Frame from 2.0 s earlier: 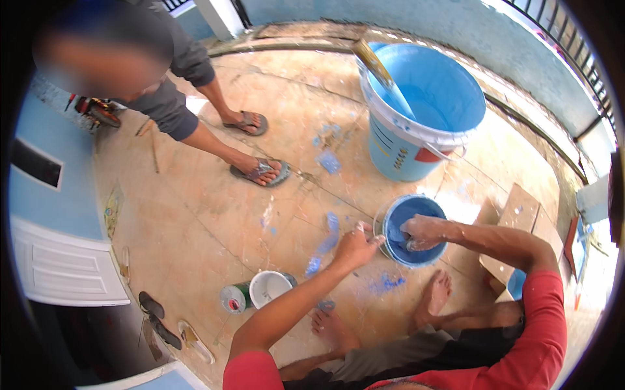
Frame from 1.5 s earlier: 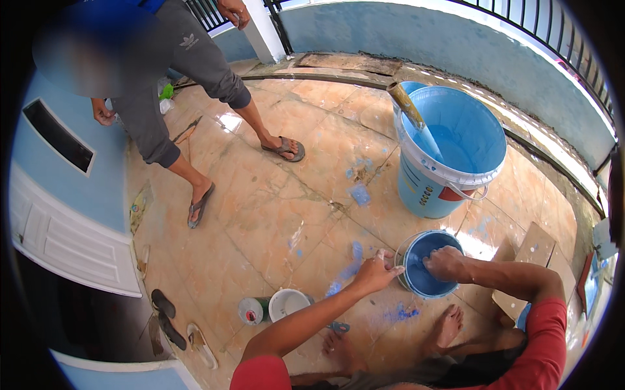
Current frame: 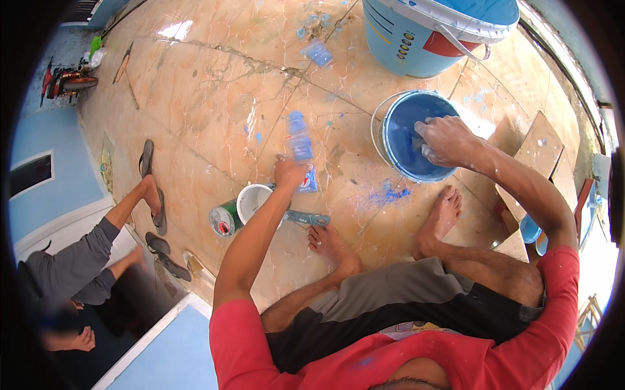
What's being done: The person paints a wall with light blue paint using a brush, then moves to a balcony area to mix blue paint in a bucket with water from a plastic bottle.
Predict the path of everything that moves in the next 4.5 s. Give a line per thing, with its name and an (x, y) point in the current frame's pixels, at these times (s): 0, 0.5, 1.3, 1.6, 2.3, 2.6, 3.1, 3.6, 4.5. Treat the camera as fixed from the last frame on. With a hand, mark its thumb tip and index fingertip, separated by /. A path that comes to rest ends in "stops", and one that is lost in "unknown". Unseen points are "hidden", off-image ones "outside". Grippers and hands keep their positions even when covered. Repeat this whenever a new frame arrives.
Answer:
strip of blue pigment sachets: (302, 151) (323, 151) (418, 132) (418, 119) (415, 107) (406, 107) (435, 93) (471, 123) (485, 121)
left hand: (307, 167)/(288, 160) (313, 163)/(307, 159) (387, 128)/(391, 112) (376, 138)/(378, 117) (370, 117)/(380, 110) (345, 117)/(352, 110) (323, 128)/(329, 118) (315, 135)/(319, 126) (304, 155)/(308, 145)
right hand: (429, 143)/(427, 135) (435, 142)/(433, 125) (433, 132)/(428, 122) (433, 143)/(427, 130) (426, 130)/(431, 122) (443, 143)/(446, 133) (441, 149)/(439, 142) (421, 159)/(421, 154) (428, 138)/(431, 139)

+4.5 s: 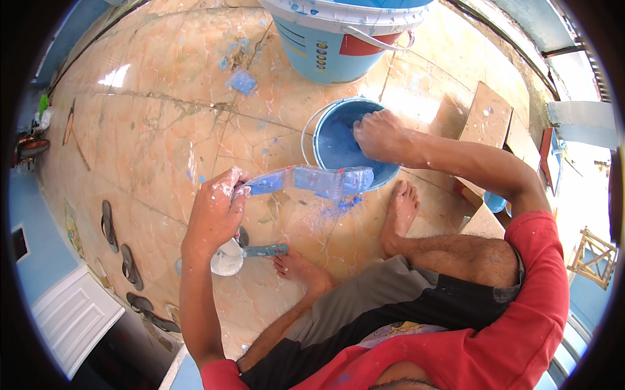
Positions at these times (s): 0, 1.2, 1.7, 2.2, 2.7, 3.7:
paintbrush with red-tipped handle: (356, 143) (356, 143) (356, 143) (356, 143) (356, 143) (374, 126)
right hand: (365, 141)/(369, 141) (382, 151)/(381, 151) (357, 146)/(347, 140) (374, 145)/(373, 144) (367, 122)/(354, 117) (360, 151)/(357, 149)

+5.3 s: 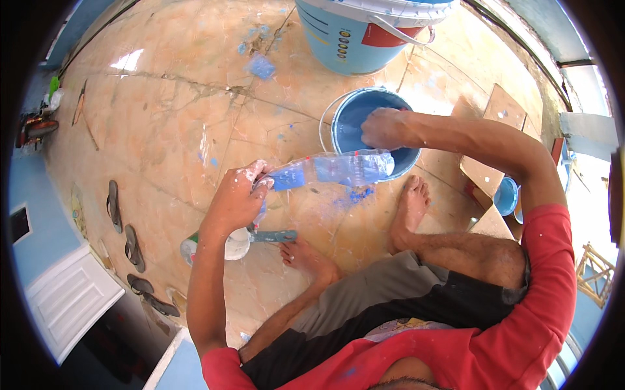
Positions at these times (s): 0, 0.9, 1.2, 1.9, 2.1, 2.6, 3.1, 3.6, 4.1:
paintbrush with red-tipped handle: hidden (388, 113) (397, 115) (397, 117) (395, 114) (395, 113) (395, 112) (395, 111) (399, 119)
right hand: (382, 139)/(384, 138) (372, 138)/(367, 136) (383, 140)/(379, 140) (375, 133)/(372, 132) (375, 136)/(374, 135) (364, 139)/(362, 136) (376, 119)/(348, 116) (372, 136)/(368, 128) (376, 145)/(375, 144)

